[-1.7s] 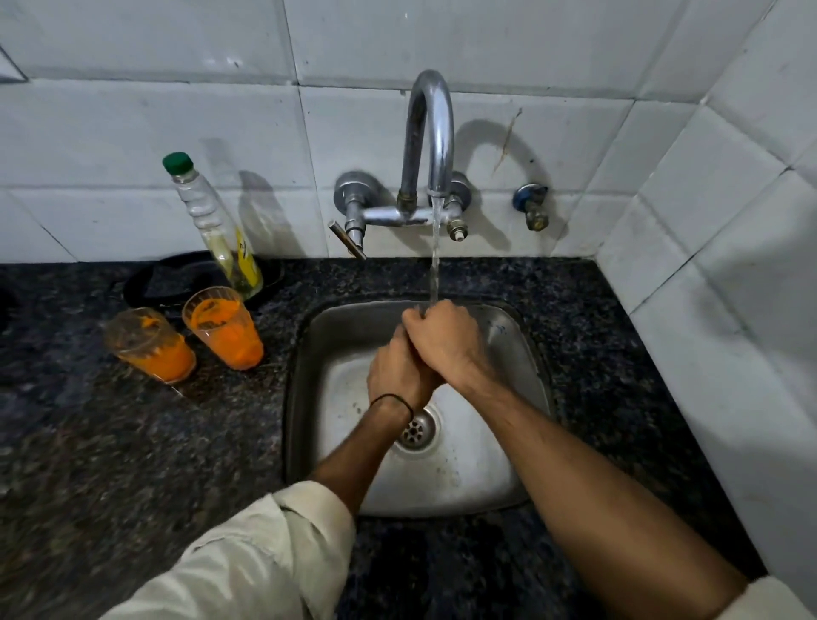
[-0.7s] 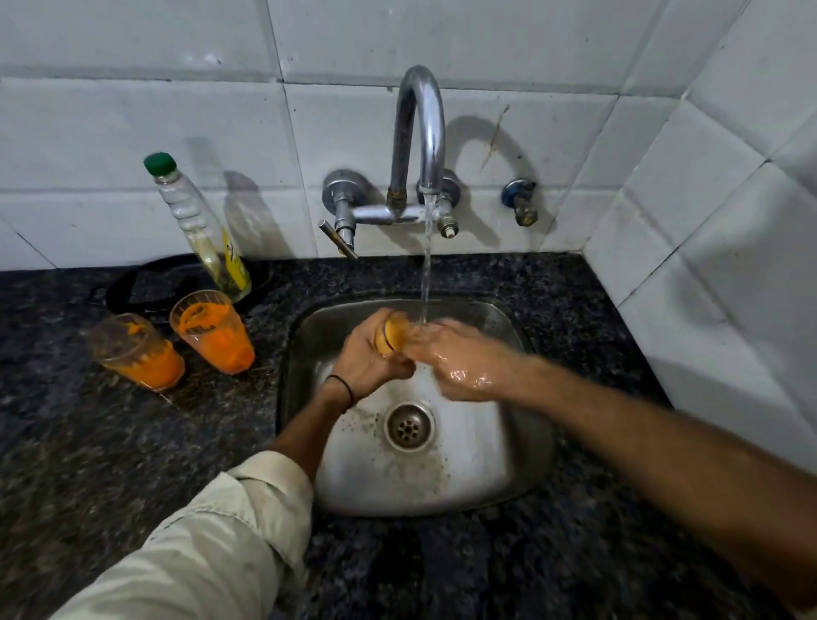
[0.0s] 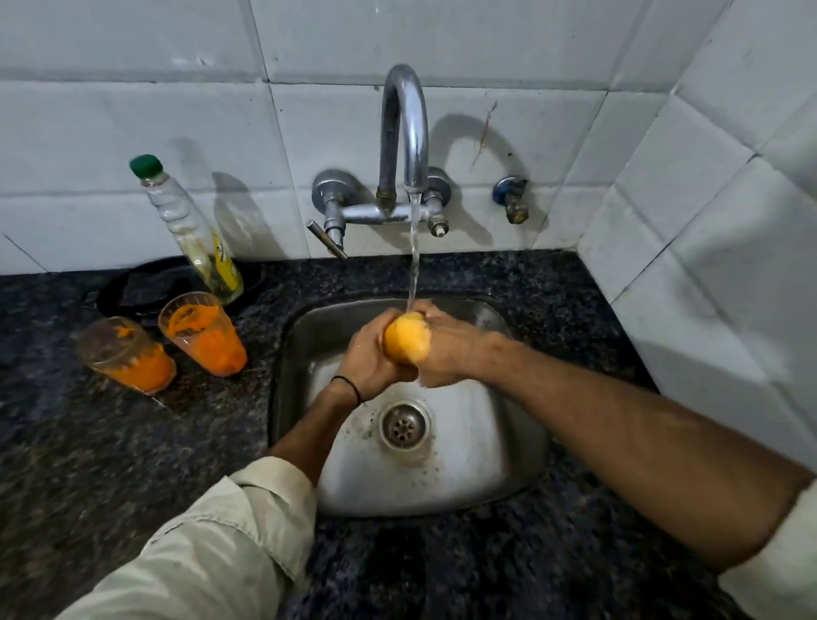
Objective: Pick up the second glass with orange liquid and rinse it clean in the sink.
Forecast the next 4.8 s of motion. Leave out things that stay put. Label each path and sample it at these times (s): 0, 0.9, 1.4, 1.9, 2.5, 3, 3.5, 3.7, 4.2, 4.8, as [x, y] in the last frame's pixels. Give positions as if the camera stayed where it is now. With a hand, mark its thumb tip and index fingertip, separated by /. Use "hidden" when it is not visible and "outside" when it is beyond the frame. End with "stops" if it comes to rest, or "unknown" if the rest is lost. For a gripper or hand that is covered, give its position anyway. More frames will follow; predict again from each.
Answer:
clear faceted drinking glass: [405, 340] [398, 383] [407, 363] [404, 342] [401, 342] [400, 352] [410, 355] [395, 361] [396, 357] [396, 352]
left hand: [418, 373]/[414, 330] [412, 394]/[412, 373] [424, 358]/[425, 345] [424, 331]/[417, 331] [417, 352]/[415, 331] [417, 365]/[411, 343] [431, 384]/[420, 343] [413, 359]/[404, 348] [394, 402]/[392, 372] [413, 360]/[404, 345]
right hand: [418, 364]/[401, 352] [363, 356]/[387, 378] [376, 326]/[395, 353] [389, 299]/[401, 339] [406, 356]/[392, 352] [416, 372]/[394, 375] [436, 372]/[411, 367] [379, 369]/[375, 376] [392, 380]/[377, 392] [395, 361]/[379, 368]

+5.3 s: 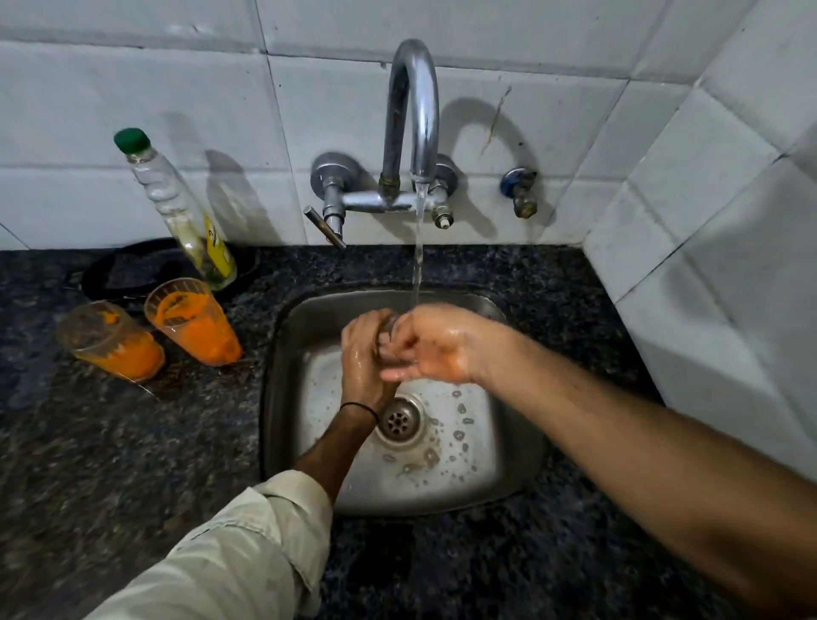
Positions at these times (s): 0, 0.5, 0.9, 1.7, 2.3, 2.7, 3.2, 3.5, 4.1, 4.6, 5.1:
clear faceted drinking glass: [391, 343] [392, 344] [390, 336] [388, 354] [391, 351] [394, 353] [387, 384] [406, 372] [408, 398] [389, 368] [405, 335]
left hand: [406, 342]/[398, 319] [409, 372]/[408, 329] [414, 337]/[401, 318] [402, 380]/[400, 339] [402, 379]/[404, 339] [417, 367]/[409, 343] [408, 366]/[393, 345] [430, 366]/[424, 339] [409, 355]/[427, 388] [406, 372]/[405, 348] [419, 344]/[417, 323]
right hand: [395, 352]/[376, 338] [438, 354]/[391, 365] [399, 344]/[383, 322] [421, 385]/[380, 374] [418, 389]/[374, 369] [385, 358]/[379, 355] [395, 357]/[379, 366] [405, 365]/[395, 371] [397, 341]/[401, 361] [369, 352]/[380, 363] [409, 355]/[401, 359]

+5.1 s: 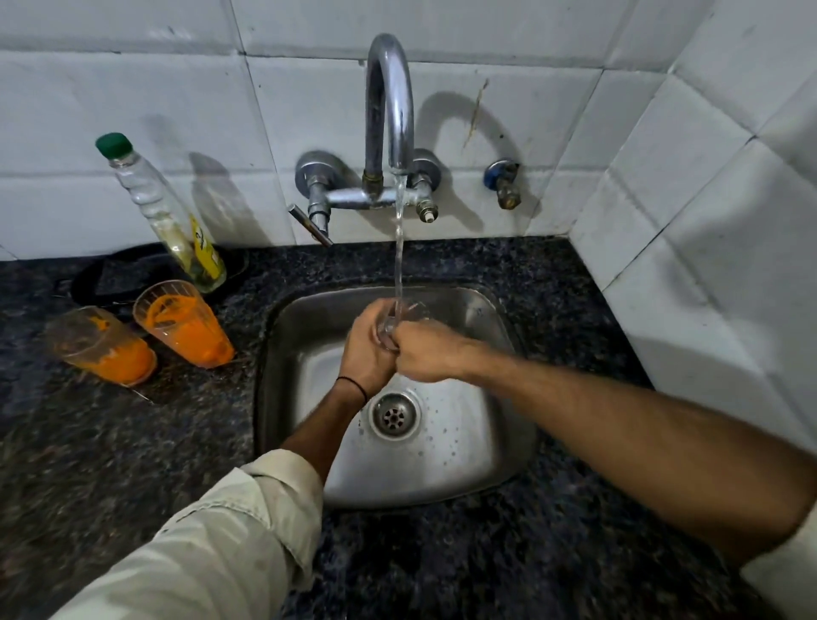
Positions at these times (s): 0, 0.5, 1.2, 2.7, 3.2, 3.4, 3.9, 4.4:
clear faceted drinking glass: [394, 329] [390, 333] [387, 346] [387, 346] [389, 358] [380, 360] [386, 346] [386, 338]
left hand: [408, 337]/[406, 316] [415, 341]/[405, 320] [409, 353]/[402, 333] [403, 363]/[393, 325] [376, 335]/[383, 341] [374, 343]/[391, 347] [371, 314]/[393, 325] [365, 337]/[382, 339]
right hand: [399, 347]/[391, 353] [394, 351]/[385, 348] [387, 370]/[384, 369] [399, 323]/[393, 328] [420, 320]/[409, 338] [365, 315]/[387, 343] [374, 329]/[372, 339] [356, 333]/[389, 337]

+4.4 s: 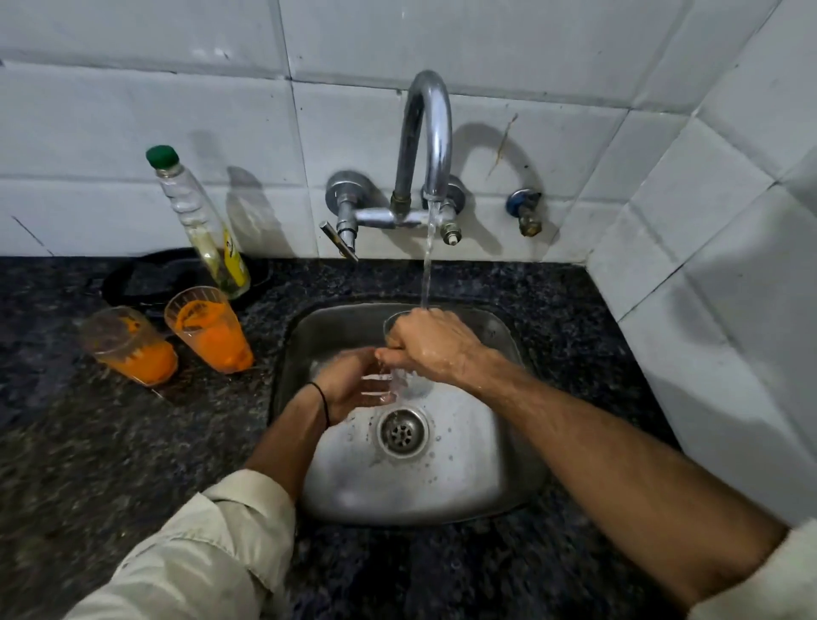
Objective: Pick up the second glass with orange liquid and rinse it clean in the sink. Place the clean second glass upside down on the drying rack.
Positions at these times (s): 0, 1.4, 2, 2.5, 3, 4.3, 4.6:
clear faceted drinking glass: [406, 355] [419, 359] [429, 385] [294, 354] outside outside outside
left hand: [383, 352]/[399, 355] [454, 358]/[438, 308] [392, 349]/[377, 323] [130, 410]/[153, 397] outside outside outside
right hand: [377, 348]/[409, 355] [441, 373]/[425, 375] [400, 418]/[419, 363] [267, 395]/[282, 336] outside outside outside

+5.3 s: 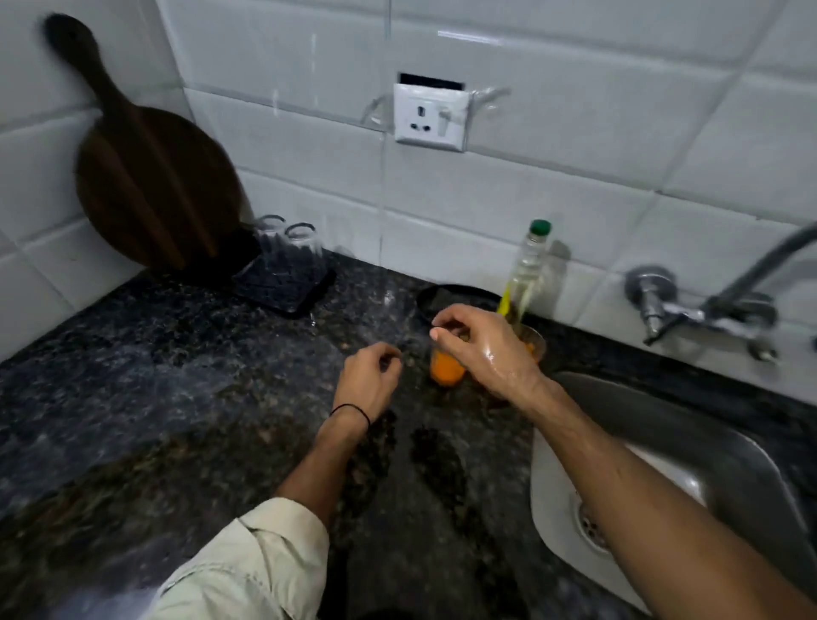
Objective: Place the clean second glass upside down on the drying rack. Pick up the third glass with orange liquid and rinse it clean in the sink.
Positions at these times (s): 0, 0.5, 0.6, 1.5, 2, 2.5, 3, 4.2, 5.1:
drinking glass with orange liquid: [521, 355] [510, 363] [508, 361] [636, 395] [685, 414] [689, 444] [698, 467] [684, 457] [697, 462]
left hand: [397, 359]/[402, 359] [477, 418]/[477, 407] [483, 420]/[480, 402] [587, 361]/[580, 352] [668, 320]/[654, 346] [744, 464]/[719, 438] [760, 472]/[740, 430] [741, 452]/[718, 428] [762, 475]/[752, 440]
right hand: [433, 331]/[432, 328] [525, 381]/[533, 347] [517, 378]/[527, 353] [629, 399]/[656, 412] [693, 424]/[729, 437] [740, 417]/[723, 423] [695, 419]/[733, 445] [709, 395]/[705, 422] [712, 404]/[730, 445]

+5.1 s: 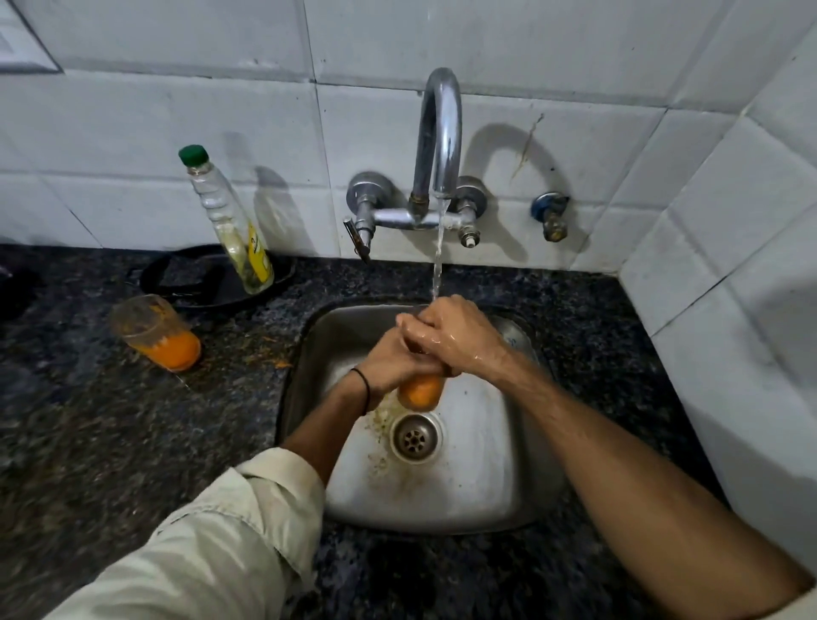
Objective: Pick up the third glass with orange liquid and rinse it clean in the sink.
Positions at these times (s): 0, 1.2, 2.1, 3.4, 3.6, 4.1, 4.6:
drinking glass with orange liquid: [423, 368] [423, 333] [436, 346] [419, 398] [422, 360] [429, 334] [427, 328]
left hand: [455, 365]/[451, 333] [427, 339]/[419, 314] [454, 384]/[458, 328] [438, 404]/[441, 366] [437, 344]/[437, 339] [444, 320]/[434, 307] [444, 313]/[435, 315]
right hand: [402, 310]/[423, 346] [408, 354]/[392, 352] [470, 368]/[456, 373] [391, 344]/[403, 372] [398, 312]/[409, 342] [412, 284]/[427, 317] [387, 283]/[423, 319]

